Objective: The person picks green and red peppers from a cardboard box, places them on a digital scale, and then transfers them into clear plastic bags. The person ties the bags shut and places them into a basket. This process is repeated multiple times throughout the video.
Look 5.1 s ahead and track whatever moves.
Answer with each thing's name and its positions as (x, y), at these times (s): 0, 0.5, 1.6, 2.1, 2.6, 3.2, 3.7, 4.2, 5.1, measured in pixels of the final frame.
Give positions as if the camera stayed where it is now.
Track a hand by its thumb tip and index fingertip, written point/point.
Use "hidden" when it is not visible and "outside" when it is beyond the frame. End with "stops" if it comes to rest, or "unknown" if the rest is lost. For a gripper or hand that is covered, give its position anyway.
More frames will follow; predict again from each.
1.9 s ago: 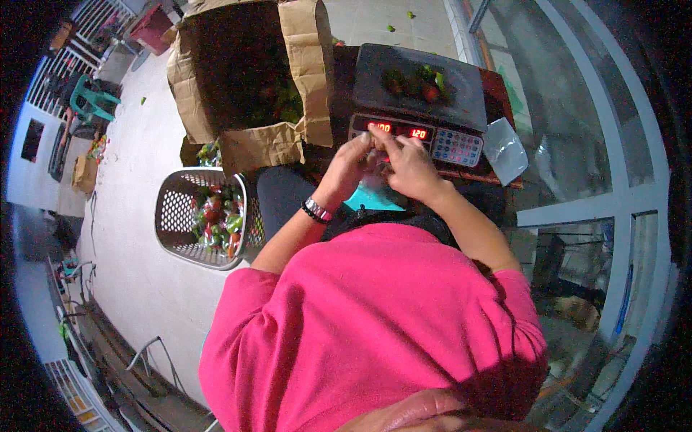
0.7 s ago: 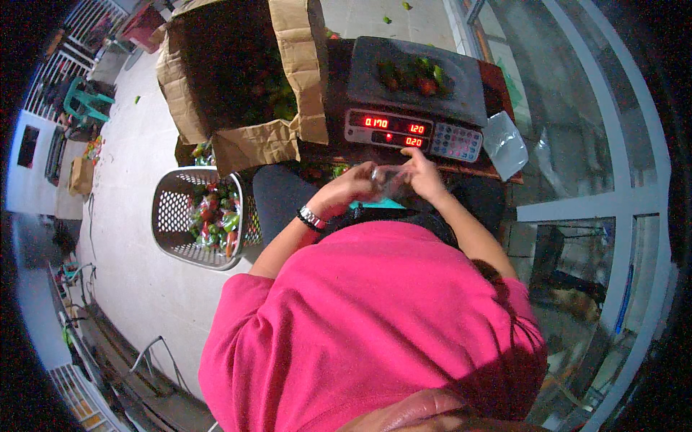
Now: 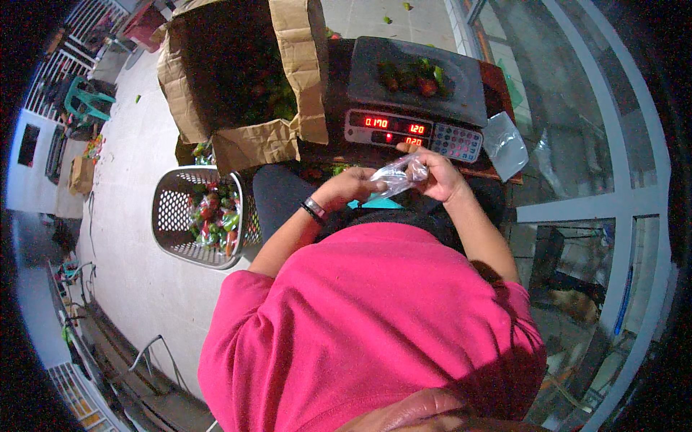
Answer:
clear plastic bag: (398, 175) (396, 159) (410, 110) (391, 110) (378, 100) (400, 71) (386, 70) (380, 70) (398, 66)
green-orange pepper: (425, 80) (425, 80) (440, 70) (405, 85) (368, 103) (376, 87) (380, 79) (383, 79) (389, 80)
red-orange pepper: (389, 77) (389, 77) (389, 77) (389, 77) (402, 73) (419, 68) (401, 46) hidden hidden
left hand: (381, 180)/(386, 176) (382, 169)/(387, 148) (389, 119)/(384, 97) (391, 119)/(386, 106) (366, 100)/(368, 73) (388, 71)/(400, 60) (359, 68)/(362, 65) (363, 64)/(362, 67) (360, 34)/(356, 33)
right hand: (415, 156)/(402, 144) (420, 161)/(409, 130) (437, 93)/(440, 55) (400, 119)/(395, 107) (388, 70)/(398, 56) (425, 84)/(412, 62) (401, 53)/(396, 44) (378, 68)/(385, 60) (419, 44)/(414, 41)

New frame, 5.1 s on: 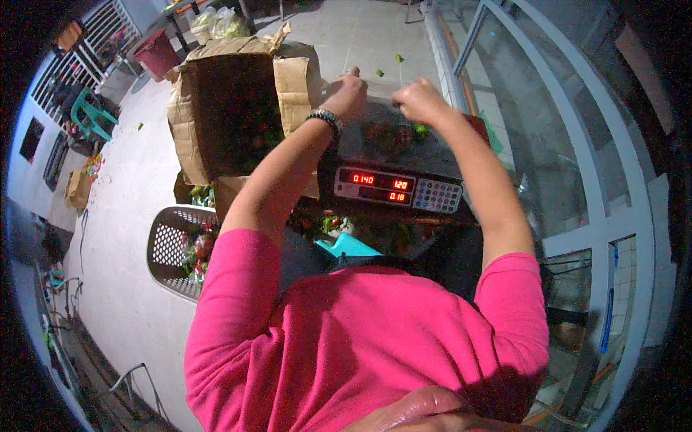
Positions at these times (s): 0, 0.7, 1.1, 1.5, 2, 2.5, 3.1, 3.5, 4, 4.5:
clear plastic bag: (381, 124) (380, 124) (378, 124) (362, 120) (377, 130) (401, 170) (404, 195) (404, 189) (392, 194) (373, 208)
green-orange pepper: (373, 137) (378, 141) (378, 140) (356, 140) (369, 152) (391, 209) (403, 227) (405, 214) (378, 232) (368, 232)
bright green pepper: (421, 131) (430, 84) hidden hidden hidden (395, 195) (389, 216) (384, 203) (376, 212) (361, 215)
left hand: (347, 94)/(343, 92) (366, 87)/(383, 68) (383, 85)/(399, 63) (356, 81)/(379, 72) (381, 66)/(394, 65) (367, 190)/(387, 187) (363, 208)/(388, 213) (376, 215)/(393, 196) (363, 192)/(362, 191) (344, 189)/(369, 194)
right hand: (399, 104)/(395, 101) (429, 95)/(432, 77) (389, 110)/(377, 99) (374, 113)/(372, 107) (396, 90)/(391, 69) (424, 107)/(409, 96) (419, 139)/(409, 128) (427, 142)/(412, 130) (415, 141)/(405, 133) (364, 165)/(360, 167)

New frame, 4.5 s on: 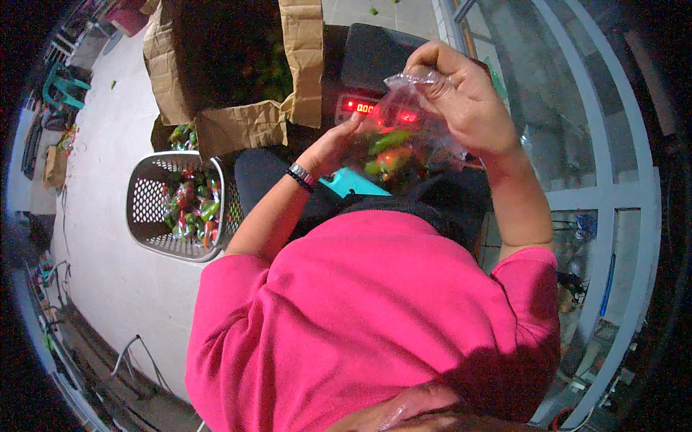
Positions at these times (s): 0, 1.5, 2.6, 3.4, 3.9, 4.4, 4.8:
clear plastic bag: (400, 135) (403, 158) (392, 169) (514, 214) (457, 147) (387, 156) (413, 164)
green-orange pepper: (394, 162) (398, 173) (392, 180) hidden hidden (383, 187) (417, 216)
bright green pepper: (391, 140) (385, 161) hidden hidden hidden (370, 171) hidden
left hand: (358, 115)/(383, 124) (375, 111)/(382, 105) (361, 173)/(353, 154) (457, 240)/(451, 211) (430, 199)/(422, 175) (408, 31)/outside (378, 234)/(401, 207)
right hand: (418, 75)/(410, 78) (443, 163)/(457, 147) (422, 178)/(432, 163) (538, 218)/(552, 143) (565, 197)/(550, 98) (382, 164)/(377, 150) (416, 186)/(403, 159)

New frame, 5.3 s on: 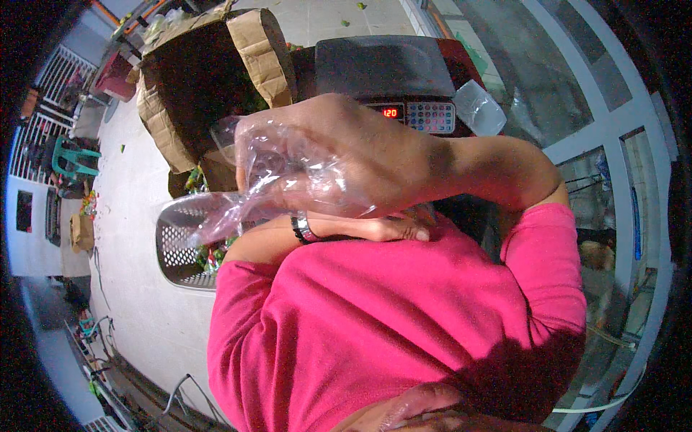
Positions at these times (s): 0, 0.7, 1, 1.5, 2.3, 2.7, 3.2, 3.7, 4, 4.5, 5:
clear plastic bag: (303, 178) (355, 111) (357, 110) (381, 117) (360, 99) (349, 116) (333, 92) (347, 102) (330, 96) (348, 116) (319, 96)
green-orange pepper: (374, 170) (360, 144) (348, 117) hidden hidden (357, 138) (338, 110) (341, 115) (344, 119) hidden hidden
red-orange pepper: hidden hidden hidden (383, 134) (368, 134) (365, 129) (361, 123) (358, 117) hidden hidden hidden
bright green pepper: hidden hidden (364, 162) (373, 145) (386, 119) (380, 171) (384, 138) (387, 103) (391, 117) (396, 139) (386, 127)
left hand: (421, 242)/(433, 227) (346, 110)/(362, 107) (335, 100)/(341, 95) (345, 112)/(338, 99) (335, 111)/(337, 97) (341, 120)/(349, 113) (324, 114)/(329, 111) (334, 117)/(342, 118) (330, 120)/(336, 111) (335, 122)/(347, 119) (323, 118)/(337, 119)
right hand: (265, 199)/(261, 177) (391, 77)/(410, 27) (369, 157)/(367, 118) (394, 109)/(369, 124) (394, 139)/(360, 137) (379, 152)/(366, 115) (383, 157)/(352, 149) (394, 114)/(360, 118) (388, 180)/(361, 140) (378, 155)/(368, 101) (390, 149)/(366, 116)

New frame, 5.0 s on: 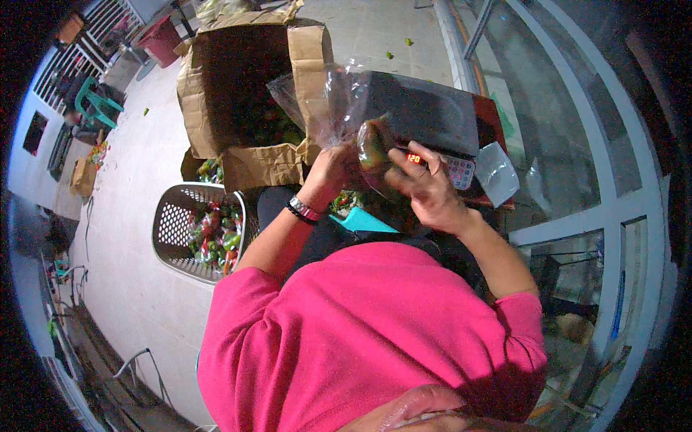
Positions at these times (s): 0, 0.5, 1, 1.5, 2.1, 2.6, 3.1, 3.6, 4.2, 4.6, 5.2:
clear plastic bag: (357, 130) (382, 149) (376, 168) (371, 218) (366, 236) (358, 231) (354, 231) (351, 230) (385, 139) (406, 114) (418, 201)
red-orange pepper: hidden (385, 194) (350, 209) (357, 239) (360, 245) (350, 241) (348, 240) (344, 236) (384, 163) (412, 111) (392, 191)
bright green pepper: (411, 175) (405, 162) (357, 227) hidden hidden hidden hidden hidden hidden (406, 137) (419, 218)
left hand: (354, 151)/(367, 156) (375, 160)/(386, 143) (370, 166)/(382, 162) (389, 199)/(383, 205) (396, 212)/(393, 198) (382, 196)/(389, 200) (382, 190)/(384, 200) (378, 193)/(387, 192) (386, 142)/(380, 127) (421, 203)/(424, 182) (427, 173)/(465, 148)
right hand: (409, 196)/(397, 163) (416, 161)/(376, 171) (392, 186)/(378, 167) (463, 141)/(460, 147) (399, 221)/(404, 205) (378, 235)/(370, 198) (397, 191)/(368, 172) (386, 222)/(374, 196) (428, 78)/(433, 72) (426, 68)/(439, 66) (459, 69)/(462, 79)

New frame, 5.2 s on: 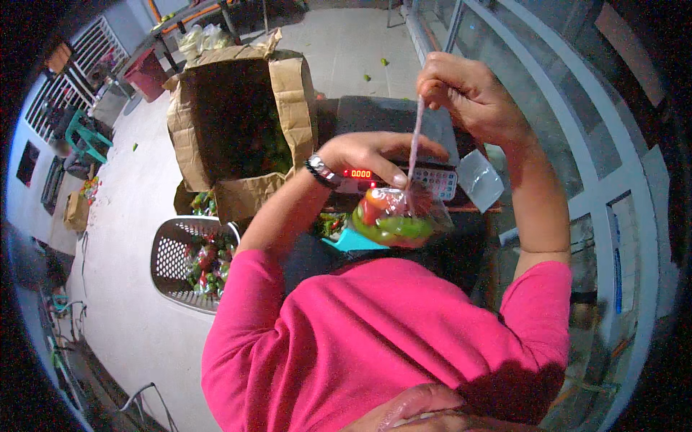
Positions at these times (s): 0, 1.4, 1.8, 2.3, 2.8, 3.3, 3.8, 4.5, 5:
clear plastic bag: (400, 212) (398, 165) (431, 170) (419, 111) (382, 132) (384, 138) (379, 183) (369, 139) (374, 143)
red-orange pepper: (375, 205) hidden (416, 189) (411, 128) (402, 149) (393, 171) (383, 194) hidden hidden
bright green pepper: (403, 227) hidden (452, 153) (423, 93) hidden hidden hidden hidden hidden
left hand: (406, 185)/(441, 159) (403, 147)/(399, 140) (407, 133)/(404, 138) (383, 112)/(389, 114) (379, 116)/(378, 119) (379, 124)/(377, 125) (382, 134)/(383, 134) (367, 127)/(367, 126) (364, 135)/(365, 133)
right hand: (423, 88)/(428, 96) (443, 104)/(444, 123) (410, 158)/(402, 176) (395, 160)/(394, 172) (403, 115)/(401, 127) (402, 122)/(402, 133) (394, 142)/(393, 145) (376, 125)/(381, 119) (379, 127)/(383, 123)

